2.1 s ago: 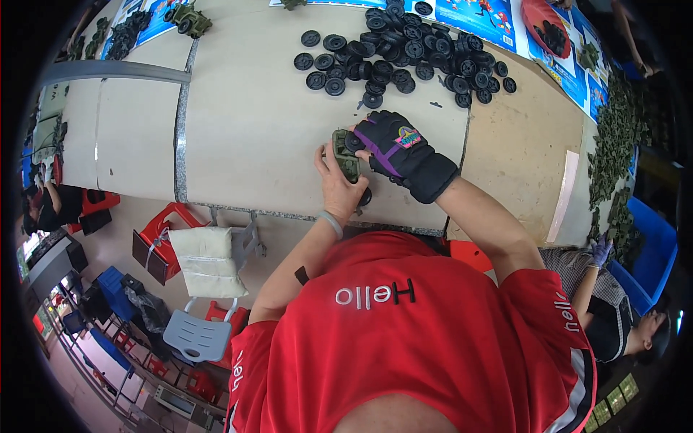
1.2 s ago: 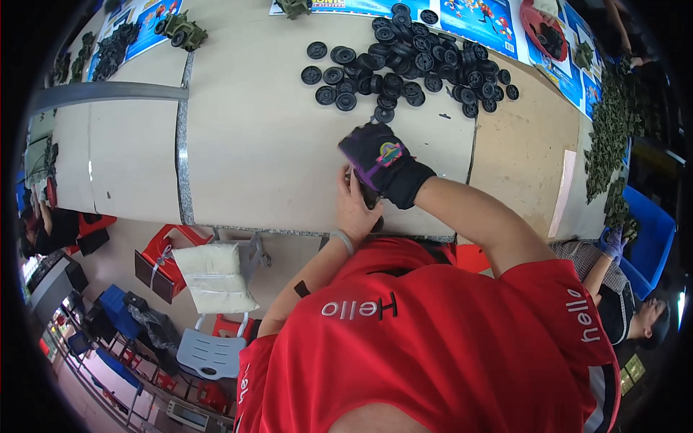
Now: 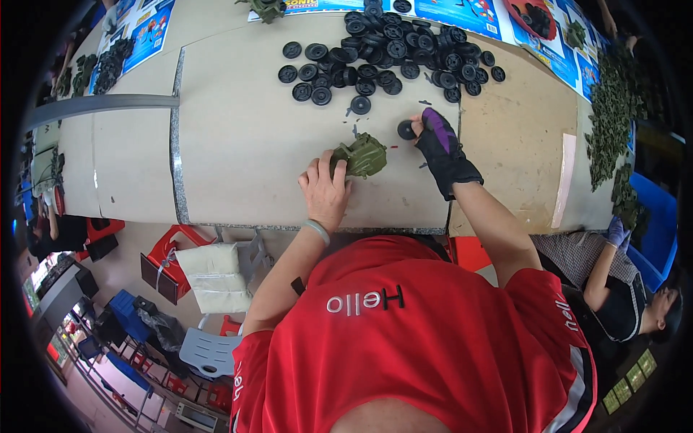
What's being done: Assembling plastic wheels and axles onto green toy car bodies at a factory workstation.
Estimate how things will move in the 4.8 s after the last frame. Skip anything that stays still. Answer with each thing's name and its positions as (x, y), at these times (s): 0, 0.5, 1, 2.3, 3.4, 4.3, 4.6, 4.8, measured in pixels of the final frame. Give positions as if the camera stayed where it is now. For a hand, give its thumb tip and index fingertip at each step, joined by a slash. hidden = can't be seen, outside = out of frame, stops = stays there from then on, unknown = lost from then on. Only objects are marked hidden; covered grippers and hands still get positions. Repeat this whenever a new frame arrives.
green toy car body: (357, 159) (374, 179) (361, 189) (353, 181) (338, 179) (336, 192) stops
black plastic wheel: (407, 130) (412, 139) (382, 166) hidden (371, 209) (372, 213) stops
black plastic wheel: (361, 105) (361, 105) (361, 105) (361, 105) (354, 158) hidden hidden hidden
left hand: (348, 185)/(343, 163) (354, 198)/(350, 165) (354, 196)/(348, 167) (358, 191)/(350, 168) (369, 189)/(324, 156) (372, 193)/(343, 165) stops
right hand: (410, 124)/(410, 122) (415, 154)/(411, 134) (393, 177)/(387, 160) (370, 162)/(362, 149) (366, 167)/(348, 148) (329, 166)/(317, 154) (329, 148)/(326, 135) (328, 161)/(317, 147)

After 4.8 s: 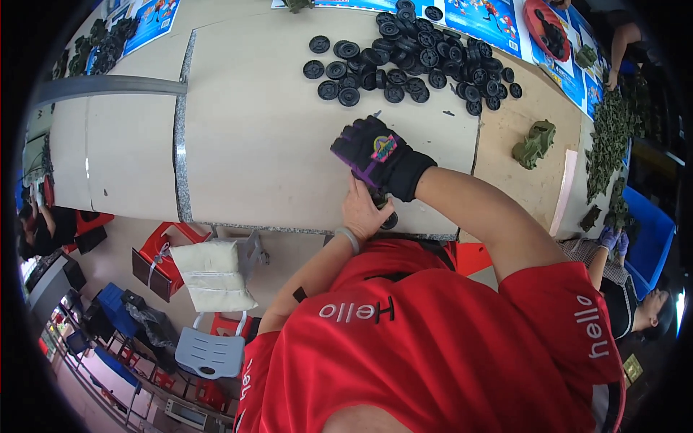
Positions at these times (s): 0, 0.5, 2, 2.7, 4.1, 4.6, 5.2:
green toy car body: (377, 197) (291, 126) outside stops
green toy car body: (534, 144) (534, 144) (482, 137) (358, 156) (357, 148) (360, 148) (377, 187)
pile of black plastic wheels: (414, 60) (414, 60) (414, 60) (407, 64) (397, 87) (408, 95) (408, 95)
black plastic wheel: (388, 220) (317, 148) hidden hidden hidden hidden hidden
black plastic wheel: hidden hidden hidden hidden hidden (447, 49) (447, 164)
left hand: (389, 200)/(362, 170) (307, 125)/(265, 105) (438, 148)/(427, 127) (361, 167)/(340, 145) (361, 164)/(343, 151) (364, 163)/(344, 151) (365, 201)/(354, 177)
right hand: (353, 164)/(343, 149) (429, 164)/(429, 163) (457, 173)/(479, 146) (459, 83)/(466, 72) (395, 49)/(403, 41) (450, 61)/(456, 45) (446, 172)/(452, 155)

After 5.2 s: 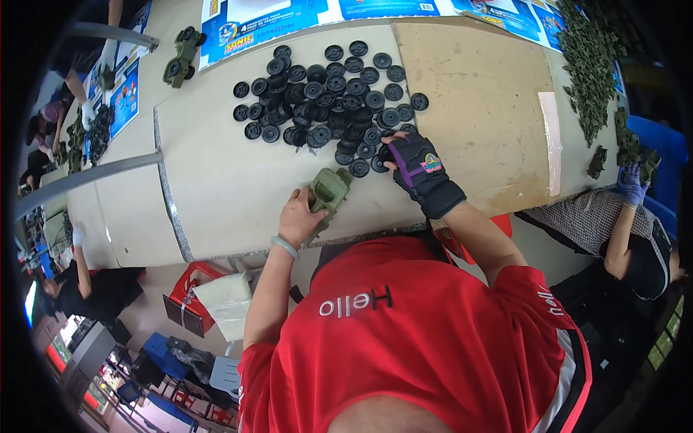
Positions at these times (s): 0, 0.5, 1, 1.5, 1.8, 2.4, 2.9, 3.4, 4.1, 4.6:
green toy car body: (326, 197) (318, 199) (311, 191) (325, 181) (324, 181) (323, 208) (331, 216) (307, 199) (333, 197) (340, 207)
black plastic wheel: (387, 154) (391, 159) (391, 162) (338, 183) (331, 182) hidden hidden hidden (304, 185) (315, 197)
black plastic wheel: hidden hidden hidden hidden hidden hidden hidden hidden (379, 171) (358, 196)
left hand: (325, 213)/(310, 194) (320, 202)/(309, 190) (303, 196)/(292, 171) (332, 208)/(302, 174) (334, 207)/(304, 174) (334, 215)/(310, 178) (340, 222)/(322, 196) (334, 205)/(298, 188) (318, 212)/(316, 180) (334, 216)/(325, 195)
right hand: (390, 163)/(387, 144) (395, 169)/(392, 151) (387, 177)/(391, 152) (341, 196)/(333, 172) (333, 195)/(324, 170) (299, 189)/(290, 176) (301, 198)/(292, 190) (290, 165)/(286, 151) (387, 183)/(379, 165) (368, 205)/(352, 186)

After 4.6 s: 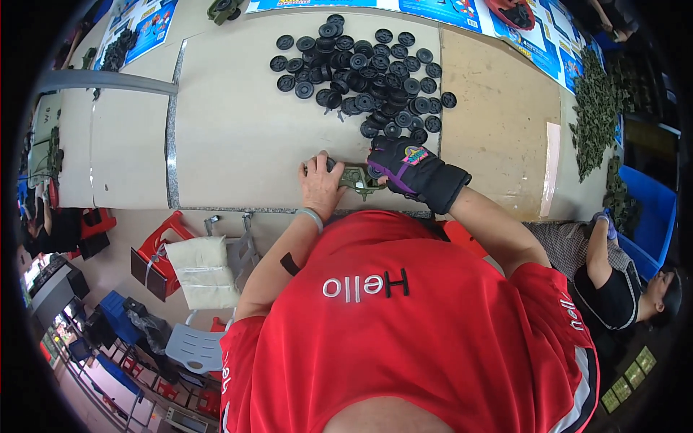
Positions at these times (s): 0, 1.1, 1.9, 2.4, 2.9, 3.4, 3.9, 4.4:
green toy car body: (353, 179) (355, 184) (351, 178) (329, 171) (316, 155) (335, 160) stops
black plastic wheel: hidden hidden hidden (376, 145) (383, 154) (348, 147) (348, 137) (347, 149)
left hand: (342, 188)/(340, 164) (343, 193)/(342, 171) (340, 190)/(336, 164) (325, 177)/(323, 175) (326, 174)/(297, 138) (340, 187)/(317, 145) stops
right hand: (383, 181)/(371, 160) (358, 172)/(350, 163) (358, 147)/(354, 141) (385, 155)/(378, 147) (389, 163)/(386, 148) (355, 158)/(345, 135) (355, 150)/(349, 124) (357, 158)/(347, 134)

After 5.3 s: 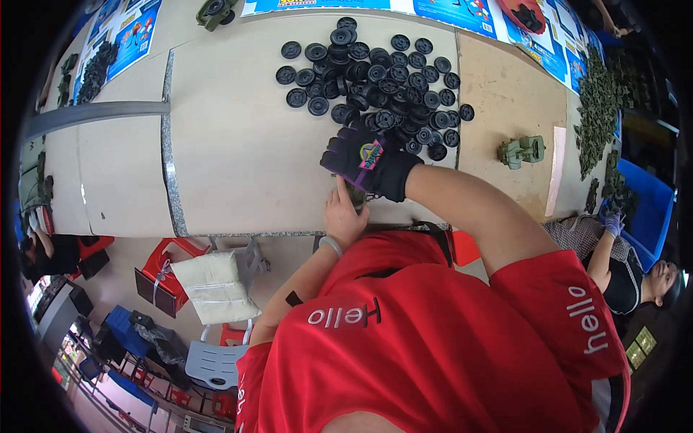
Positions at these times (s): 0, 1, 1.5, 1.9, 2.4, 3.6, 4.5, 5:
green toy car body: (356, 193) (361, 189) (372, 197) (366, 201) (362, 199) (365, 198) (351, 177) (207, 51)
black plastic wheel: hidden (321, 156) (325, 181) (328, 180) (328, 180) (333, 184) (349, 196) hidden
black plastic wheel: hidden (394, 176) (402, 162) (380, 181) (379, 181) (378, 185) (341, 135) (224, 47)
black plastic wheel: hidden hidden hidden hidden hidden (386, 147) (405, 148) (412, 180)
left hand: (364, 206)/(335, 170) (320, 185)/(333, 145) (351, 203)/(339, 178) (351, 203)/(342, 179) (352, 204)/(343, 178) (343, 206)/(346, 177) (313, 175)/(340, 169) (175, 70)/(188, 65)
right hand: (347, 154)/(343, 140) (400, 171)/(394, 161) (406, 179)/(397, 157) (390, 191)/(374, 177) (375, 167)/(364, 151) (392, 145)/(383, 131) (410, 161)/(403, 140) (416, 194)/(411, 180)

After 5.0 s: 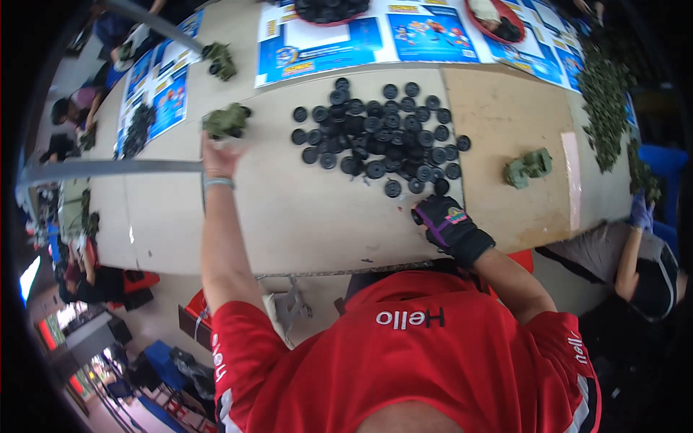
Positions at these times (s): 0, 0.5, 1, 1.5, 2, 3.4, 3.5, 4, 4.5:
green toy car body: (226, 121) (219, 63) (219, 63) (219, 63) hidden hidden hidden hidden hidden
green toy car body: (528, 168) (528, 168) (524, 153) (425, 192) (367, 217) (384, 232) (387, 233) (386, 236) (386, 238)
black plastic wheel: (419, 214) (412, 225) (412, 225) (411, 224) (410, 224) (395, 224) (396, 225) hidden hidden
left hand: (206, 133)/(217, 129) (323, 191)/(322, 181) (389, 210)/(390, 199) (398, 199)/(403, 195) (371, 227)/(354, 199) (379, 243)/(374, 225) (381, 244)/(374, 227) stops
right hand: (425, 227)/(419, 214) (488, 185)/(496, 164) (502, 174)/(501, 159) (428, 236)/(417, 219) (419, 232)/(413, 222) (398, 237)/(393, 219) (397, 229)/(387, 205) (375, 225)/(372, 217) (377, 230)/(373, 223)

